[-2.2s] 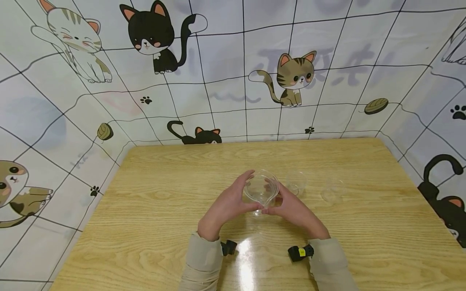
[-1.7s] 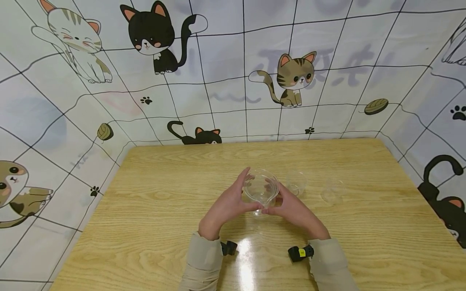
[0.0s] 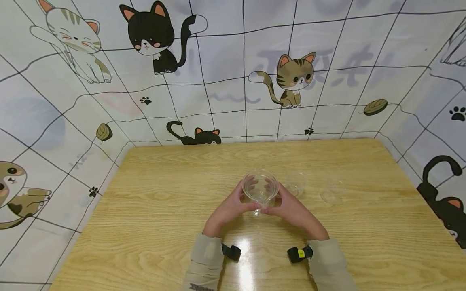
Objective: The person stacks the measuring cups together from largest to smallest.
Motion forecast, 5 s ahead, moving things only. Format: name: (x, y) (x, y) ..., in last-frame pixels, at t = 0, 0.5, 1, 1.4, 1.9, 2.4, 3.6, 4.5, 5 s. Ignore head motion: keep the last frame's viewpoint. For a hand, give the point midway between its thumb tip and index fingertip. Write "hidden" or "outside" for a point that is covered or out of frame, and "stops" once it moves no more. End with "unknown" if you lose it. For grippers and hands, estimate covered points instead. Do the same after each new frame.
right hand: (267, 193) (266, 193) (265, 192) (264, 191) (265, 191) (266, 192) (274, 187) (293, 172) (297, 172)

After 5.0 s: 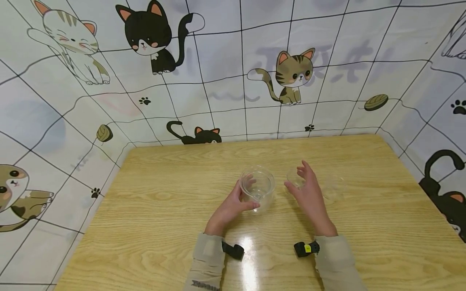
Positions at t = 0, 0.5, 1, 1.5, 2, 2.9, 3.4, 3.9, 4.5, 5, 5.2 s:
small clear measuring cup: (296, 181) (296, 181) (295, 181) (294, 181) (293, 181) (291, 181) (290, 182) (289, 183) stops
right hand: (297, 170) (299, 171) (297, 174) (298, 175) (297, 176) (294, 178) stops

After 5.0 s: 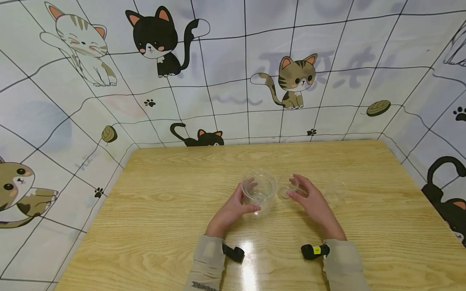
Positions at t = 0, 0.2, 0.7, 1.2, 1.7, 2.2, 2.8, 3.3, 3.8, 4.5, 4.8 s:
small clear measuring cup: (288, 187) (287, 186) (287, 186) (287, 184) (289, 183) (292, 179) (295, 176) (295, 173) (292, 171) (285, 173) (282, 175)
right hand: (294, 183) (294, 183) (293, 182) (294, 180) (296, 178) (300, 174) (302, 172) (303, 170) (300, 169) (294, 171) (290, 173)

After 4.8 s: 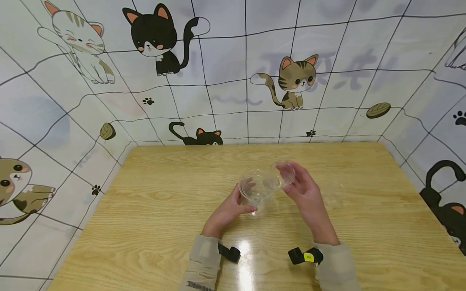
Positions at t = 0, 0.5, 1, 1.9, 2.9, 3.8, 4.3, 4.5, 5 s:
small clear measuring cup: (280, 176) (276, 177) (272, 178) (268, 180) (264, 183) stops
right hand: (288, 174) (284, 174) (282, 176) (278, 178) (272, 182) (269, 184) stops

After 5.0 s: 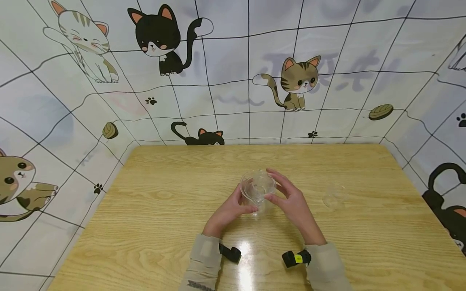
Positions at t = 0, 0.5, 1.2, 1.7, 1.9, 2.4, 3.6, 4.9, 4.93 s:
small clear measuring cup: (264, 184) (262, 185) (261, 185) (260, 185) (259, 185) (258, 186) (257, 187) stops
right hand: (270, 184) (269, 184) (268, 182) (264, 182) (262, 181) (262, 180) (260, 183) stops

